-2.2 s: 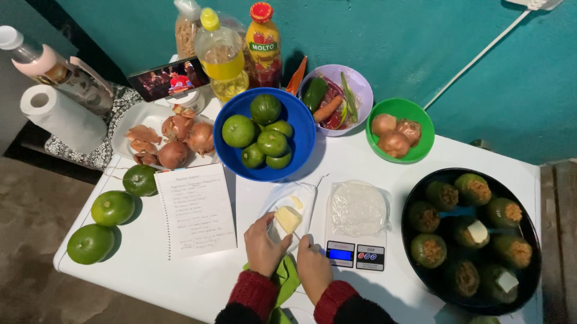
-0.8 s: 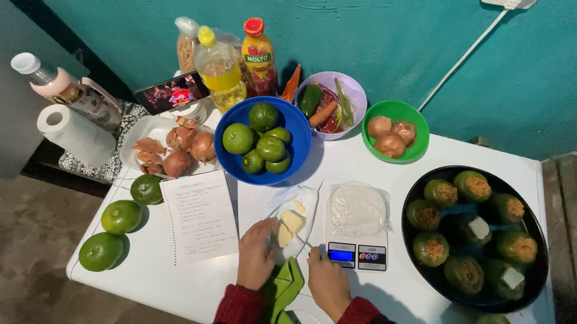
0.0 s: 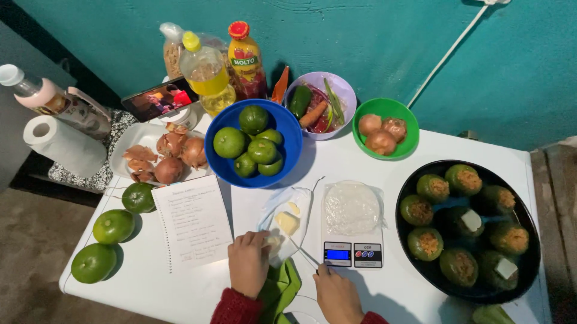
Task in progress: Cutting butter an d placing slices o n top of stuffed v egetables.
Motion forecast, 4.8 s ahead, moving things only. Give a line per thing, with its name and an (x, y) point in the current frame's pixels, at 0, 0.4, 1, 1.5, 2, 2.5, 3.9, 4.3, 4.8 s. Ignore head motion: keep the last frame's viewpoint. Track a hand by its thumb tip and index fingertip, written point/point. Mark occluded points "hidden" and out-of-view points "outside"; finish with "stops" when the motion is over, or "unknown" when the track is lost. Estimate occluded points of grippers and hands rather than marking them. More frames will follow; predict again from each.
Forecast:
black-handled kitchen knife: (303, 253) (301, 256) (282, 254) (281, 252) (280, 247) (283, 247) (283, 252) (287, 247) (299, 244)
thin butter slice: hidden hidden hidden hidden hidden (260, 244) (271, 238) (270, 240) (277, 242)
left hand: (268, 248)/(267, 234) (270, 249)/(262, 233) (270, 251)/(259, 236) (271, 251)/(262, 238) (273, 251)/(263, 238) (260, 248)/(255, 238) (268, 242)/(270, 230) (268, 244)/(268, 238) (274, 244)/(272, 236)
right hand: (316, 276)/(323, 274) (317, 293)/(314, 266) (297, 286)/(284, 253) (297, 284)/(286, 251) (300, 267)/(287, 248) (304, 270)/(290, 246) (304, 278)/(289, 253) (307, 274)/(296, 249) (312, 271)/(307, 246)

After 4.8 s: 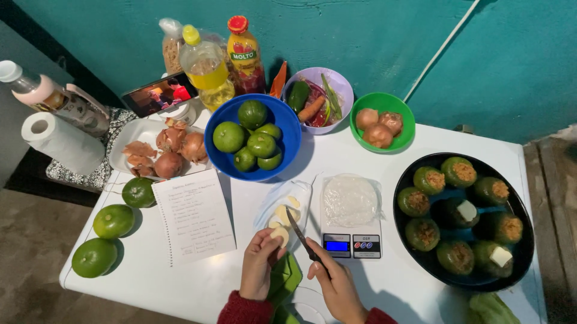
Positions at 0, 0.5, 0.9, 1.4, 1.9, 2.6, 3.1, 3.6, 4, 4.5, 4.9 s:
black-handled kitchen knife: (302, 237) (302, 242) (292, 243) (292, 243) (292, 242) (298, 246) (337, 242) (415, 245) (405, 251) (415, 283) (423, 257)
thin butter slice: (279, 236) (286, 234) (280, 229) (279, 231) (281, 233) (288, 235) (305, 237) (417, 235) (407, 242) (402, 279) (412, 277)
left hand: (277, 238)/(275, 230) (285, 243)/(281, 229) (281, 237)/(279, 224) (282, 238)/(280, 226) (285, 240)/(285, 230) (292, 240)/(293, 233) (301, 229)/(311, 228) (367, 202)/(362, 198) (381, 221)/(386, 214) (397, 272)/(399, 272) (414, 278)/(410, 272)
right hand: (315, 263)/(310, 239) (315, 262)/(308, 241) (315, 277)/(305, 251) (316, 282)/(305, 252) (315, 284)/(305, 255) (319, 286)/(304, 255) (350, 273)/(346, 250) (428, 282)/(425, 258) (429, 284)/(418, 259) (436, 304)/(411, 284) (421, 283)/(417, 275)

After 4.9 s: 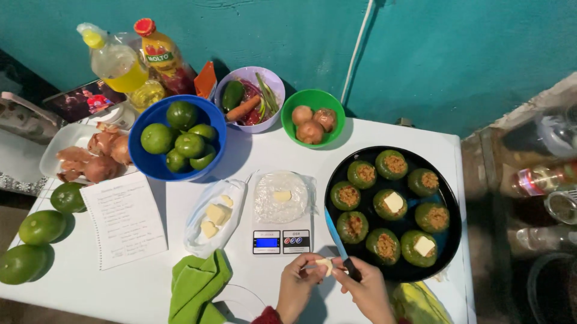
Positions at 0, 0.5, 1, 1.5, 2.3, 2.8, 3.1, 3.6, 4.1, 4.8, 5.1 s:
black-handled kitchen knife: (340, 245) (341, 213) (347, 174) (281, 178) (371, 149) (369, 151) (377, 167) (268, 250) (265, 247) (243, 243) (208, 234)
thin butter slice: (325, 265) (338, 238) (344, 193) stops
thin butter slice: (282, 195) (282, 195) (282, 195) (279, 192) (359, 169) stops
left hand: (326, 267)/(325, 260) (334, 259)/(320, 235) (319, 265)/(313, 251) (294, 250)/(296, 244) (266, 224)/(267, 210) (260, 235)/(260, 222) (252, 265)/(249, 246) (217, 286)/(210, 271) (183, 249)/(183, 234) (196, 233)/(192, 221) (194, 235)/(198, 227)
right hand: (334, 271)/(334, 263) (344, 234)/(344, 231) (349, 191)/(354, 187) (287, 192)/(291, 185) (365, 170)/(368, 166) (371, 169)/(370, 165) (368, 186)/(371, 181) (288, 265)/(285, 243) (277, 266)/(272, 241) (240, 266)/(243, 258) (215, 255)/(222, 243)

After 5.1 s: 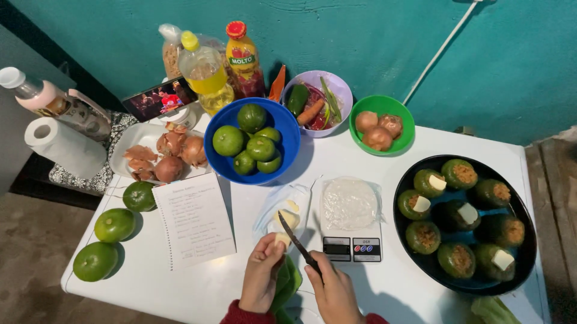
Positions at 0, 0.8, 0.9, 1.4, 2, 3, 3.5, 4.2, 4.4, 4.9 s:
black-handled kitchen knife: (298, 244) (303, 249) (304, 249) (310, 250) (311, 252) (315, 255) (344, 268) (440, 261) (447, 257) (446, 210)
thin butter slice: (282, 240) (292, 239) (294, 239) (299, 237) (302, 237) (303, 240) (336, 259) (406, 284) (426, 284) (432, 239)
thin butter slice: hidden hidden hidden hidden hidden hidden (318, 260) (385, 281) (397, 281) (374, 278)
left hand: (279, 244)/(279, 235) (287, 245)/(289, 230) (290, 244)/(292, 232) (293, 240)/(297, 229) (299, 240)/(303, 232) (310, 250)/(306, 238) (312, 260)/(331, 249) (409, 289)/(405, 278) (429, 295)/(420, 280) (399, 283)/(393, 272)
right hand: (308, 267)/(312, 255) (313, 275)/(318, 259) (314, 276)/(318, 259) (320, 278)/(324, 263) (322, 279)/(327, 266) (323, 277)/(330, 270) (355, 289)/(354, 311) (426, 294)/(423, 278) (441, 288)/(436, 284) (442, 237)/(451, 230)

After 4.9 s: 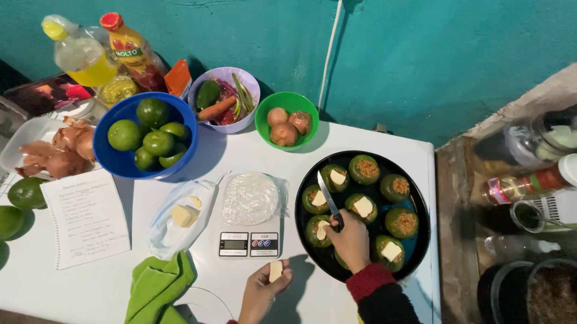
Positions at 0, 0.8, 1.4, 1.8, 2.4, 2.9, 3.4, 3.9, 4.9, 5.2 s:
black-handled kitchen knife: (330, 201) (319, 211) (306, 250) (365, 230) (358, 231) (263, 264) (201, 236) (194, 226) (197, 208) (197, 211)
pale yellow butter block: (184, 215) (184, 215) (184, 215) (184, 215) (184, 215) (184, 215) (184, 215) (186, 212) (181, 216) (163, 205)
thin butter slice: (275, 271) (281, 268) (300, 276) (354, 249) (354, 247) (358, 244) stops
left hand: (287, 274)/(287, 264) (275, 272)/(288, 259) (300, 283)/(288, 254) (305, 293)/(301, 270) (291, 296)/(292, 280) (261, 290)/(262, 277) (166, 240)/(158, 228) (184, 229)/(168, 211) (176, 224)/(181, 202) (164, 217)/(164, 203)
right hand: (325, 227)/(335, 220) (319, 234)/(327, 222) (305, 278)/(308, 271) (358, 251)/(364, 249) (358, 251)/(363, 244) (274, 289)/(275, 257) (213, 268)/(198, 234) (204, 256)/(199, 228) (184, 235)/(199, 219) (191, 236)/(201, 222)

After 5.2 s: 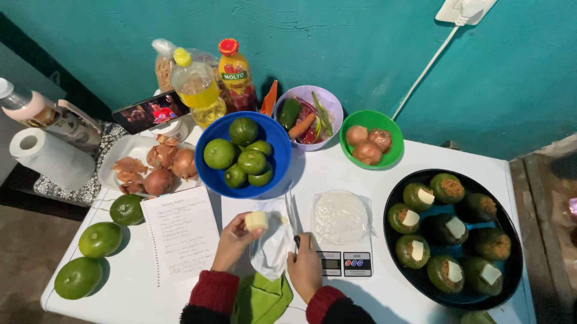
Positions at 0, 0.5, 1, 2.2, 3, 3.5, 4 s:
black-handled kitchen knife: (294, 229) (290, 238) (286, 253) (283, 259) (285, 239) (289, 237) (301, 239)
pale yellow butter block: (257, 221) (271, 239) (273, 236) (272, 241) (269, 235) (254, 231) hidden
left hand: (265, 233)/(260, 218) (273, 249)/(264, 231) (275, 248)/(265, 230) (273, 251)/(266, 235) (269, 246)/(264, 227) (258, 236)/(250, 224) (273, 243)/(284, 211)
right hand: (290, 254)/(299, 240) (295, 261)/(300, 250) (292, 278)/(295, 270) (292, 282)/(293, 272) (283, 256)/(292, 259) (283, 263)/(294, 254) (292, 263)/(300, 259)

